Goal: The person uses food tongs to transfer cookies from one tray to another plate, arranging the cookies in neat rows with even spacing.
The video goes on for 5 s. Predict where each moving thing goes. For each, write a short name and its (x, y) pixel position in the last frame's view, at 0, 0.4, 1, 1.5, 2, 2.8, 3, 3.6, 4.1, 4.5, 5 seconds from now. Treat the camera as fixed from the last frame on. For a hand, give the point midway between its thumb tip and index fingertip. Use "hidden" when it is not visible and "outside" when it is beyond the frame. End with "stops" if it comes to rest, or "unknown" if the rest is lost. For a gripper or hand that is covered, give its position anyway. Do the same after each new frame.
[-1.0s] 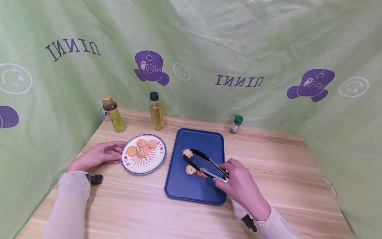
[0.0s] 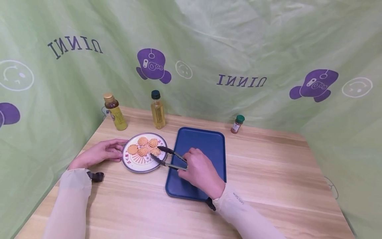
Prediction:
black and steel food tongs: (172, 161) (171, 161) (171, 161) (173, 163) (189, 167) (212, 181) (213, 183) (212, 182) (209, 179) (203, 175) (182, 169)
pale flower-shaped cookie: (191, 169) (191, 169) (191, 169) (191, 169) (191, 169) (191, 169) (191, 169) (192, 168) (188, 165) (182, 162) (162, 158)
right hand: (182, 167) (180, 168) (181, 168) (183, 170) (199, 177) (221, 190) (223, 192) (222, 190) (219, 188) (213, 183) (192, 176)

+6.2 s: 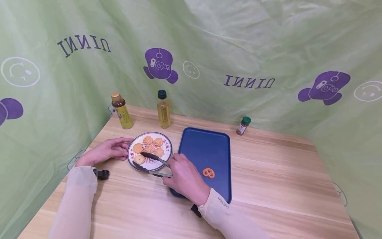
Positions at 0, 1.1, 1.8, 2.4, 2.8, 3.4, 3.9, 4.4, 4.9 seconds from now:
black and steel food tongs: (158, 167) (192, 166) (221, 181) (227, 189) (229, 192) (228, 191) (220, 184) (195, 175) (174, 169)
brown pretzel-shaped cookie: (208, 173) (208, 173) (208, 173) (208, 173) (208, 173) (207, 171) (201, 167) (175, 160) (156, 159)
right hand: (166, 173) (201, 174) (231, 191) (238, 202) (239, 204) (237, 203) (230, 196) (206, 185) (185, 177)

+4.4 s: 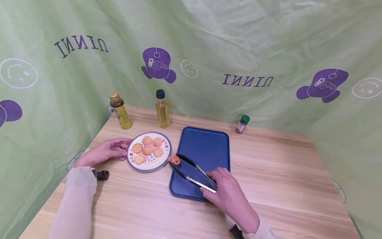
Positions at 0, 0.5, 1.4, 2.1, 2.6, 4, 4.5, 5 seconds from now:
black and steel food tongs: (194, 174) (173, 169) (169, 168) (174, 167) (199, 162) (260, 161) stops
brown pretzel-shaped cookie: (174, 160) (155, 158) (152, 160) stops
right hand: (205, 184) (184, 177) (179, 177) (184, 177) (208, 172) (267, 170) (266, 175) (266, 176)

